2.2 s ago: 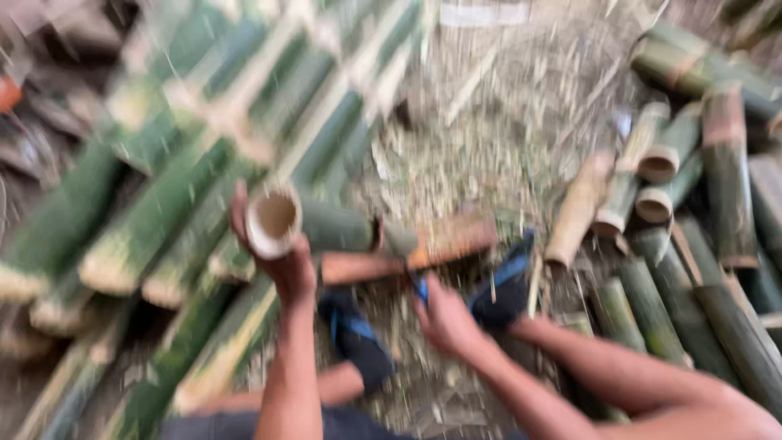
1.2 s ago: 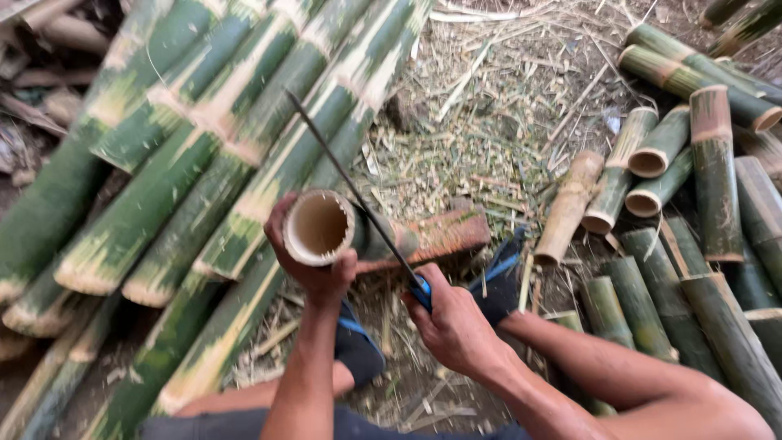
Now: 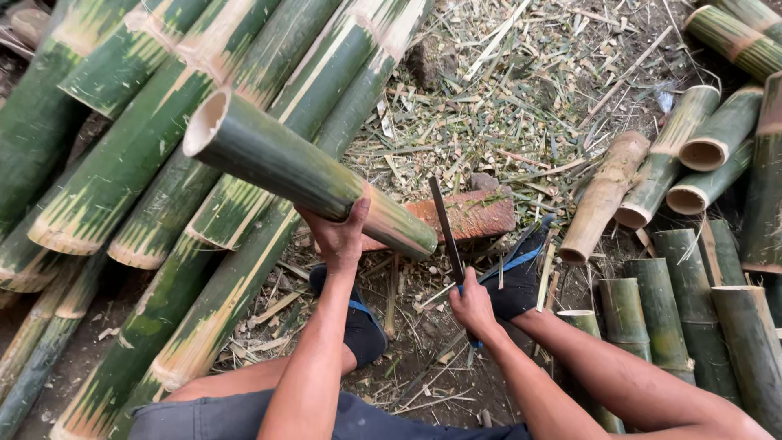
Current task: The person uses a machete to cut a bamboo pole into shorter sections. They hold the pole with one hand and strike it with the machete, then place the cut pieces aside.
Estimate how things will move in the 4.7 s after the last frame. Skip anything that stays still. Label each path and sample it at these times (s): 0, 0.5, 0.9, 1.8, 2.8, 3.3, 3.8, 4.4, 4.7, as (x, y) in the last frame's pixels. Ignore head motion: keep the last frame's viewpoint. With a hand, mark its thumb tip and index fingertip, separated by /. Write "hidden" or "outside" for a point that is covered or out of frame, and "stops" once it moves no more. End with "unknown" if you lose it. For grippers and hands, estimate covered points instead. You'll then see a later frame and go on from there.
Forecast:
green bamboo tube section: (312, 178) (287, 164) (284, 163) (288, 168) (269, 174) stops
machete with blue handle: (450, 244) (444, 191) (423, 192) (431, 211) (429, 181) (423, 186) (425, 184) (416, 195) (425, 217)
left hand: (364, 202)/(297, 182) (348, 184)/(288, 173) (349, 188)/(289, 175) (348, 192)/(285, 175) (341, 199)/(276, 185) (343, 204)/(275, 187) (342, 208)/(275, 189) (339, 210)/(275, 189) (336, 208)/(275, 191)
right hand: (454, 286)/(465, 278) (447, 252)/(457, 248) (440, 246)/(441, 249) (442, 248)/(449, 245) (439, 247)/(449, 245) (439, 247)/(445, 241) (440, 241)/(447, 239) (438, 247)/(443, 246) (438, 257)/(446, 254)

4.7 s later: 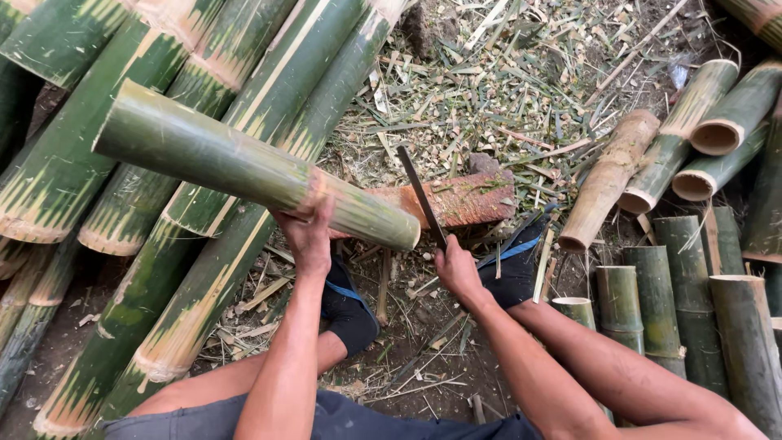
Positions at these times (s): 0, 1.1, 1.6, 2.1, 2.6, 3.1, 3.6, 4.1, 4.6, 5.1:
green bamboo tube section: (258, 171) (252, 174) (256, 173) (266, 169) (256, 176) (264, 173) (269, 175) (277, 166) (270, 165) (265, 164)
machete with blue handle: (426, 208) (411, 194) (411, 189) (416, 200) (426, 190) (428, 197) (427, 200) (426, 205) (438, 171) (427, 183)
left hand: (330, 205)/(266, 182) (338, 207)/(264, 182) (344, 212)/(278, 177) (350, 210)/(290, 173) (344, 208)/(293, 176) (357, 211)/(291, 180) (357, 216)/(304, 178) (359, 219)/(318, 176) (355, 201)/(294, 168) (354, 214)/(315, 175)
right hand: (438, 250)/(447, 247) (430, 244)/(437, 238) (432, 237)/(440, 234) (437, 247)/(442, 236) (441, 246)/(446, 240) (438, 237)/(446, 233) (439, 238)/(446, 230) (445, 245)/(453, 240) (449, 237)/(457, 238) (444, 236)/(449, 230)

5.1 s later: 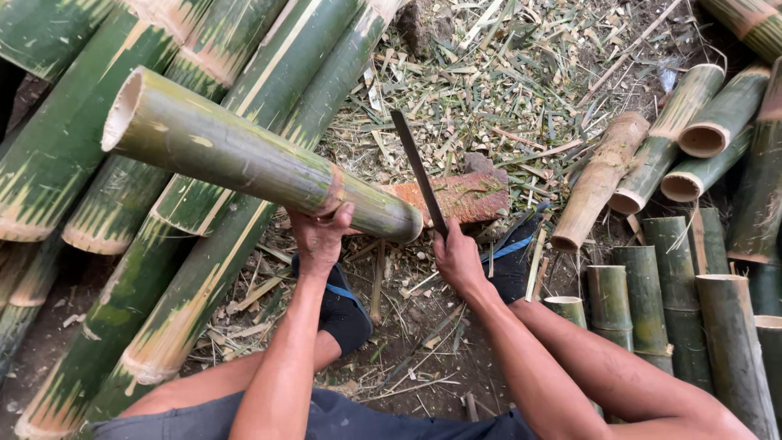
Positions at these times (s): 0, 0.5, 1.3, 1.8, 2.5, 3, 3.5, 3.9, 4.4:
machete with blue handle: (423, 183) (411, 204) (428, 204) (424, 193) (426, 204) (434, 166) (428, 178) (423, 201) (424, 208)
left hand: (353, 214)/(312, 176) (359, 217)/(310, 171) (348, 204)/(280, 174) (352, 206)/(284, 175) (348, 215)/(286, 180) (349, 192)/(283, 169) (346, 201)/(283, 169) (349, 206)/(296, 171) (348, 213)/(321, 176)

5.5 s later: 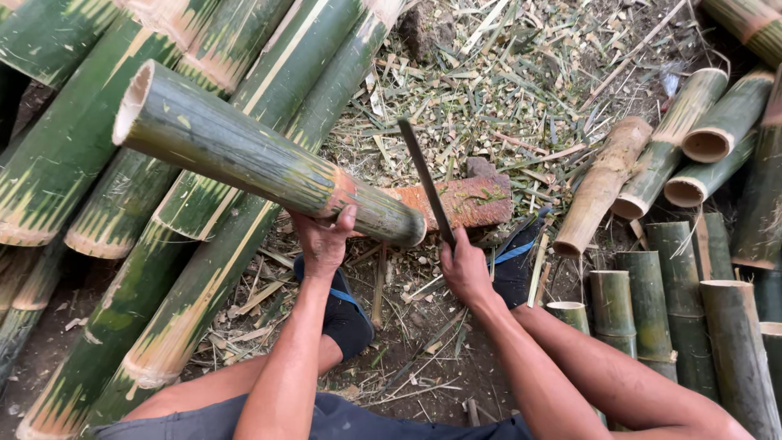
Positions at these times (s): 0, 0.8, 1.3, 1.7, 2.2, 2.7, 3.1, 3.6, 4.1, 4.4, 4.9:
machete with blue handle: (430, 192) (420, 195) (427, 190) (417, 188) (416, 186) (425, 195) (423, 173) (427, 206) (416, 186) (423, 159) (415, 160)
left hand: (352, 212)/(300, 181) (344, 214)/(306, 178) (340, 205)/(290, 176) (346, 205)/(294, 175) (348, 214)/(315, 173) (349, 209)/(327, 181) (346, 216)/(328, 186) (335, 200)/(275, 172) (345, 197)/(288, 175) (344, 204)/(311, 181) (355, 211)/(319, 176)
right hand: (446, 244)/(453, 242) (438, 235)/(445, 232) (442, 241)/(450, 240) (432, 234)/(440, 227) (430, 229)/(438, 218) (438, 236)/(443, 230) (438, 226)/(446, 227) (439, 246)/(450, 242) (433, 229)/(440, 228) (440, 227)/(445, 227) (434, 221)/(436, 226)

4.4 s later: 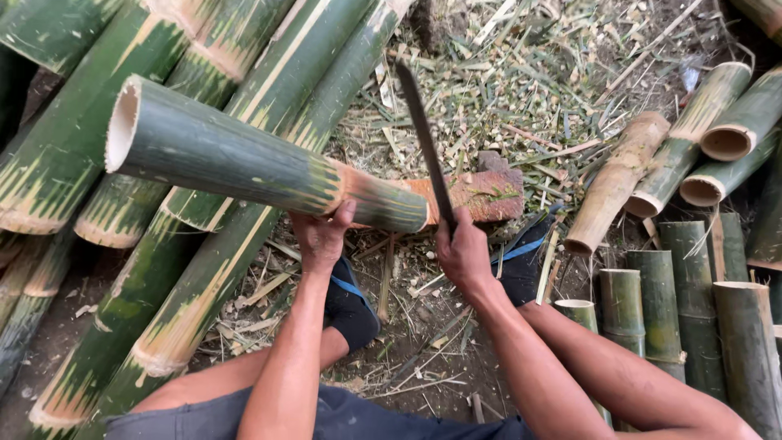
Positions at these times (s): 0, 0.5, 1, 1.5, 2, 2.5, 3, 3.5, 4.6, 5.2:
machete with blue handle: (429, 156) (421, 158) (427, 207) (422, 186) (430, 184) (429, 195) (431, 201) (457, 153) (450, 156) (422, 193)
left hand: (349, 202)/(316, 178) (360, 209)/(325, 173) (334, 203)/(262, 181) (362, 206)/(282, 178) (357, 208)/(285, 179) (355, 210)/(305, 178) (354, 217)/(303, 182) (365, 204)/(319, 178) (362, 212)/(341, 186) (358, 213)/(334, 187)
right hand: (445, 226)/(451, 226) (440, 219)/(441, 224) (435, 246)/(446, 242) (435, 230)/(444, 223) (439, 228)/(446, 222) (444, 234)/(445, 227) (438, 238)/(445, 235) (452, 226)/(464, 225) (446, 222)/(457, 221) (434, 236)/(441, 230)

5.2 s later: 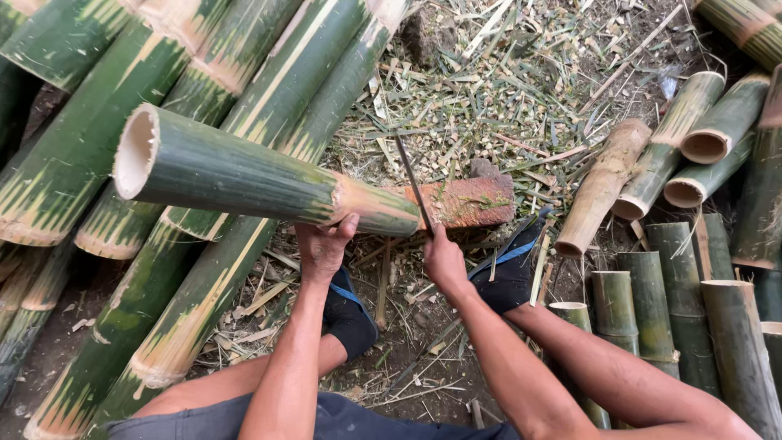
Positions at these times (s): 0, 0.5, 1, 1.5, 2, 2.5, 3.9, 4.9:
green bamboo tube section: (266, 182) (263, 183) (264, 183) (280, 174) (281, 181) (411, 204) (410, 190) (311, 194)
machete with blue handle: (418, 198) (436, 162) (423, 165) (418, 205) (438, 214) (455, 303) (455, 303) (438, 249)
left hand: (356, 218)/(332, 193) (351, 211)/(304, 189) (351, 219)/(317, 189) (364, 219)/(335, 189) (351, 222)/(322, 187) (388, 217)/(391, 192) (404, 271)/(376, 206) (368, 231)/(334, 183)
right hand: (430, 241)/(437, 235) (443, 235)/(453, 237) (439, 231)/(445, 233) (433, 249)/(440, 245) (442, 249)/(446, 249) (443, 252)/(454, 218) (403, 252)/(442, 168) (447, 296)/(452, 280)

